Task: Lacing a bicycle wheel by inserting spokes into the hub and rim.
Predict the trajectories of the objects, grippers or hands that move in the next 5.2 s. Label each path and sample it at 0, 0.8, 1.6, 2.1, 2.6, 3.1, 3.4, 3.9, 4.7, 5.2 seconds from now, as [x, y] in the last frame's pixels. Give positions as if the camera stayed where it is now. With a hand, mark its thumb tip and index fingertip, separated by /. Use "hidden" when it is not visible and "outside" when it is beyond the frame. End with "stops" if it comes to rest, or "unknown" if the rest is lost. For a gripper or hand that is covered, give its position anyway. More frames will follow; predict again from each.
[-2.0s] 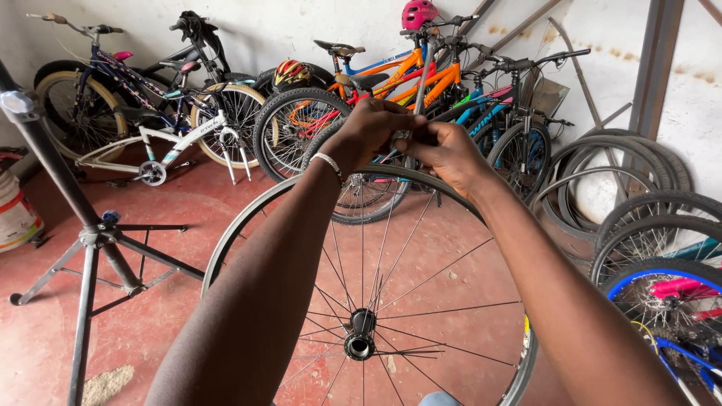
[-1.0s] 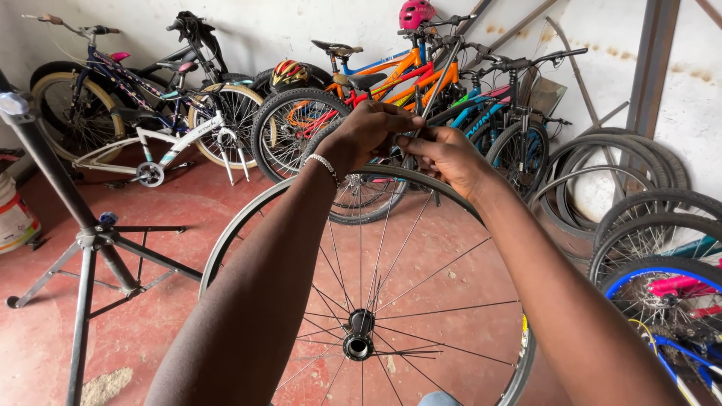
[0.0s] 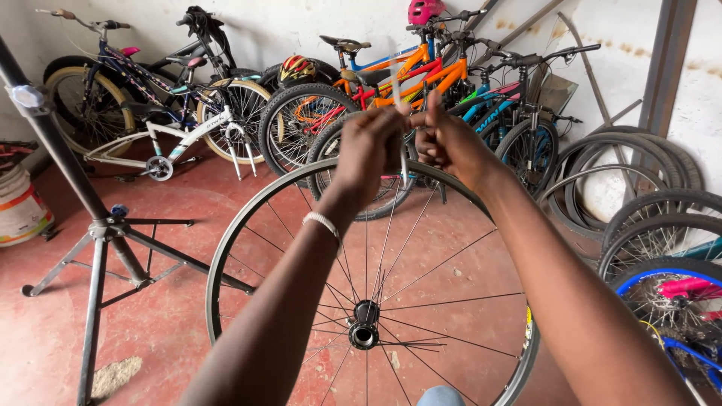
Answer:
long thin metal tool: [399, 122] [457, 144] [439, 297] [416, 321] [406, 310] [405, 316] [406, 319] [410, 323] [406, 326] [402, 319]
left hand: [400, 109]/[405, 130] [358, 315]/[347, 313] [363, 314]/[363, 315] [363, 314]/[363, 315] [359, 315]/[359, 315] [361, 314]/[362, 311] [362, 314]/[361, 311] [363, 319]/[362, 316] [367, 317]/[365, 317] [380, 331]/[373, 311]
right hand: [441, 91]/[398, 129] [449, 99]/[444, 141] [407, 261]/[412, 274] [375, 312]/[383, 309] [374, 306]/[399, 313] [379, 300]/[392, 305] [379, 305]/[392, 304] [378, 311]/[385, 322] [377, 300]/[390, 314] [385, 285]/[385, 302]

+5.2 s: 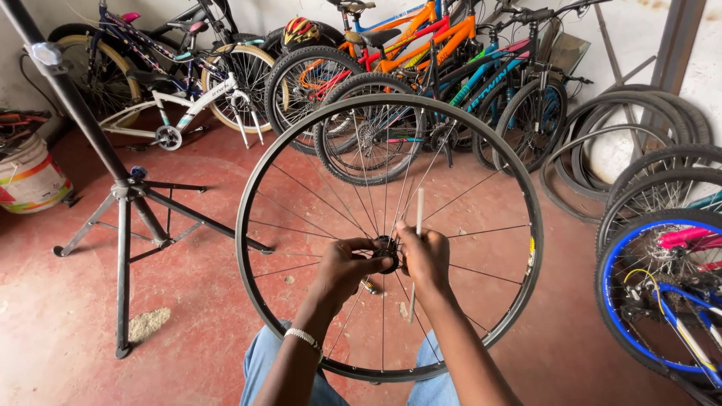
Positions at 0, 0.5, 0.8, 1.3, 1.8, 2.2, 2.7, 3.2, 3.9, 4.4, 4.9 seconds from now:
long thin metal tool: [416, 255] [419, 265] [420, 269] [418, 268] [417, 260] [416, 264] [415, 261] [407, 259] [407, 268] [407, 274] [410, 287]
left hand: [398, 260]/[390, 246] [389, 255]/[387, 248] [388, 254]/[388, 247] [382, 257]/[384, 249] [379, 267]/[384, 262] [379, 266]/[384, 260] [380, 265]/[385, 259] [355, 255]/[363, 267] [400, 119]/[399, 134] [418, 140]/[414, 153] [400, 139]/[400, 141]
right hand: [400, 224]/[401, 241] [406, 229]/[395, 239] [398, 231]/[410, 239] [418, 225]/[403, 236] [398, 224]/[390, 241] [396, 222]/[388, 239] [396, 222]/[384, 235] [387, 223]/[378, 254] [392, 235]/[383, 261] [387, 238]/[383, 266] [385, 240]/[389, 266]

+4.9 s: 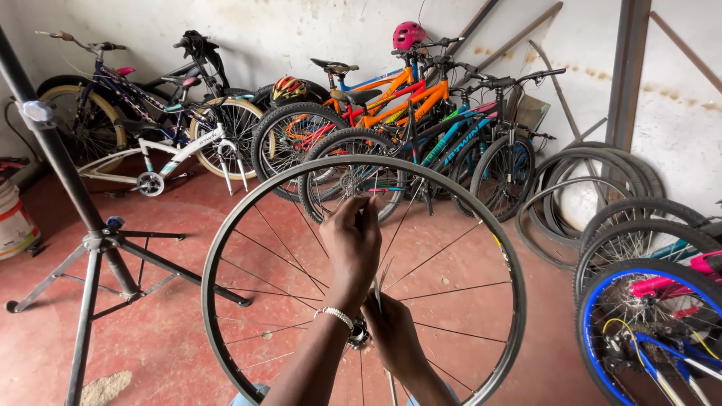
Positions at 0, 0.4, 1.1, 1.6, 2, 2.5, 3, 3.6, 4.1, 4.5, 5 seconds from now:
long thin metal tool: [386, 347] [400, 335] [462, 245] [436, 124] [408, 140] [411, 138] [409, 151] [406, 152] [407, 153] [407, 153] [423, 159]
left hand: [375, 202]/[375, 202] [381, 201]/[378, 205] [380, 202]/[381, 203] [383, 203]/[386, 206] [384, 203]/[385, 205] [385, 202]/[386, 205] [385, 204]/[385, 205] [386, 204]/[387, 207] [385, 208]/[389, 215] [385, 208]/[387, 215] [393, 211]/[390, 218]
right hand: [361, 297]/[365, 325] [386, 322]/[367, 312] [440, 203]/[431, 221] [415, 140]/[414, 134] [394, 158]/[390, 146] [398, 155]/[394, 146] [403, 163]/[396, 158] [403, 166]/[394, 160] [401, 163]/[392, 160] [404, 161]/[395, 160] [405, 179]/[403, 166]

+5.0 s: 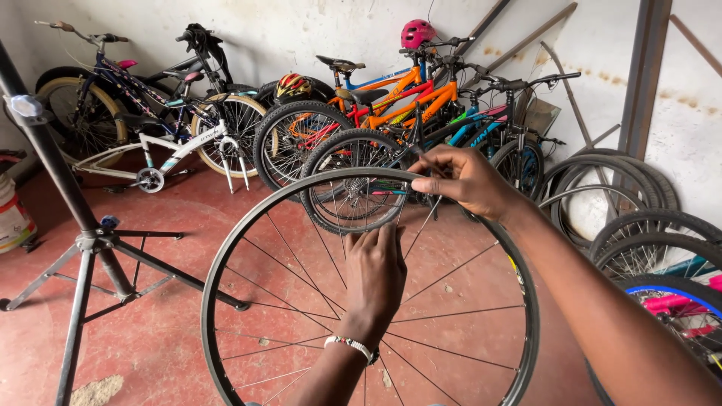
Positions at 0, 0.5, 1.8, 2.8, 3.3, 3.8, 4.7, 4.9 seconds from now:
long thin metal tool: [434, 169] [433, 172] [431, 184] [427, 185] [428, 189] [427, 187] [435, 176] [435, 178]
left hand: [402, 225]/[399, 232] [411, 198]/[398, 231] [403, 211]/[395, 222] [403, 216]/[396, 226] [404, 218]/[397, 227] stops

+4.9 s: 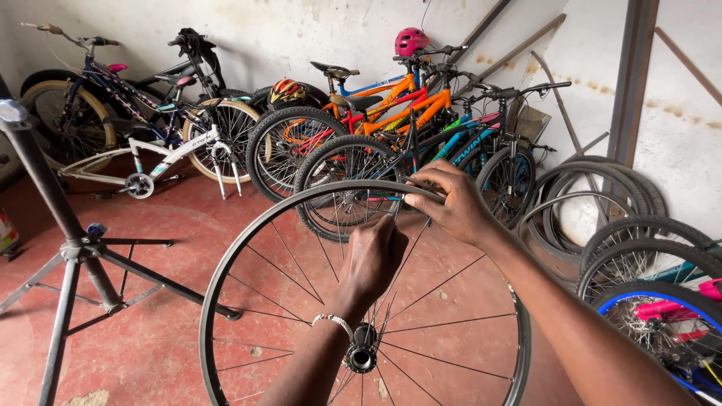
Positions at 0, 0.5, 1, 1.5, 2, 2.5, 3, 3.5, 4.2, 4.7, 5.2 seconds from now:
left hand: [399, 234]/[393, 243] [400, 238]/[393, 244] [400, 237]/[392, 248] [398, 240]/[393, 251] [399, 241]/[393, 251] [409, 209]/[405, 222] [401, 205]/[409, 221] [398, 214]/[403, 199] [401, 215]/[404, 198] [404, 213]/[406, 198] [407, 214]/[403, 204]

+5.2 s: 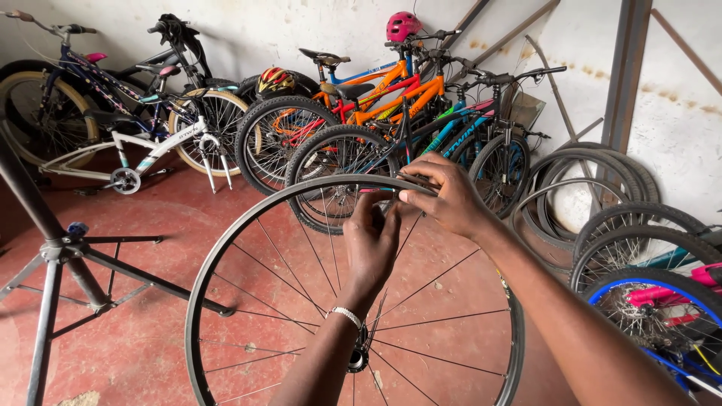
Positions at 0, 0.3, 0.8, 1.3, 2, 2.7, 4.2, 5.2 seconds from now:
long thin metal tool: [423, 183] [422, 177] [422, 170] [422, 156] [435, 100] [408, 117] [409, 104] [411, 104]
left hand: [398, 208]/[394, 198] [394, 196]/[388, 194] [376, 189]/[386, 191] [388, 192]/[390, 194] stops
right hand: [401, 195]/[400, 178] [413, 188]/[399, 179] [408, 185]/[396, 176] [410, 160]/[397, 170] [452, 66]/[422, 69] [406, 119]/[387, 115] [405, 116]/[391, 122] [405, 116]/[394, 127]

